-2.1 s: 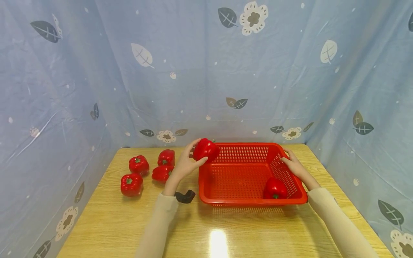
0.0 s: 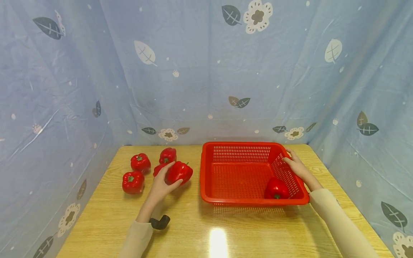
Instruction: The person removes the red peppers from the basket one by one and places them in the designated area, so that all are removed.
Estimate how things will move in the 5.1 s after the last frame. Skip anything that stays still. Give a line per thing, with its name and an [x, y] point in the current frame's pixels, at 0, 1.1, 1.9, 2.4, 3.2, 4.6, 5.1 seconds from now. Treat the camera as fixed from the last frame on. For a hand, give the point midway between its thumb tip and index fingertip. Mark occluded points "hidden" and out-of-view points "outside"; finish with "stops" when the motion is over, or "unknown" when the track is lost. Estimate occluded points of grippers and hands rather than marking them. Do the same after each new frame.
red bell pepper: [179, 173] [168, 186] [157, 193] stops
left hand: [179, 172] [167, 185] [157, 192] [156, 192] [158, 189] [181, 172] [191, 166]

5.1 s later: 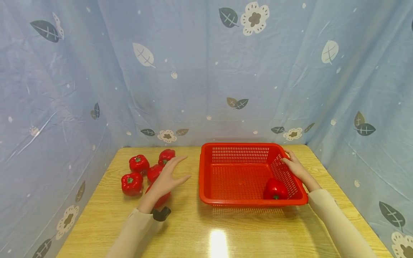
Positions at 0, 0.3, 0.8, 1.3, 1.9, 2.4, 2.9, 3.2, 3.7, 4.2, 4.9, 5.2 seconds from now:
left hand: [189, 167] [195, 165] [208, 161] [221, 157] [228, 153] [234, 149] [246, 154] [252, 158] [263, 165] [271, 171] [280, 183] [282, 188]

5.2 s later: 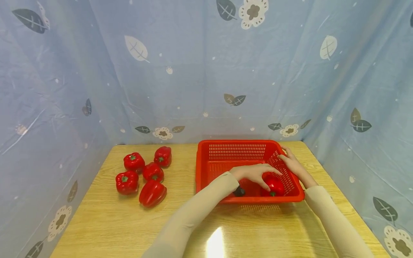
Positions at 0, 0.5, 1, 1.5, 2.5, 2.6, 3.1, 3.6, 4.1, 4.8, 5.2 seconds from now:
red bell pepper: [273, 186] [273, 186] [274, 187] [273, 186] [269, 176] [268, 175] [263, 174] [257, 172] [252, 171] [241, 167] [233, 165]
left hand: [279, 184] [278, 186] [277, 188] [276, 187] [271, 176] [270, 175] [265, 174] [259, 171] [253, 170] [243, 167] [235, 165]

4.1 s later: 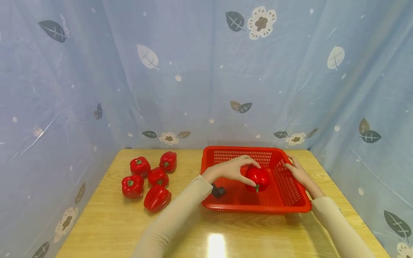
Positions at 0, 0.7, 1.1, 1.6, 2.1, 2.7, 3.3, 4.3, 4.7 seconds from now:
red bell pepper: [257, 178] [246, 175] [239, 172] [231, 167] [222, 166] [212, 165] [205, 164] [192, 166] [189, 170]
left hand: [259, 178] [248, 175] [241, 172] [232, 168] [223, 167] [213, 166] [206, 165] [192, 167] [189, 170]

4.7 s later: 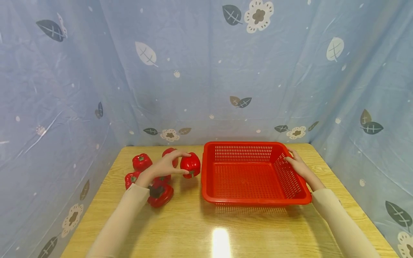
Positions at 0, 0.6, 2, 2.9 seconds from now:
red bell pepper: [190, 165] [188, 168] [184, 174] [184, 174]
left hand: [190, 165] [188, 169] [185, 174] [184, 175]

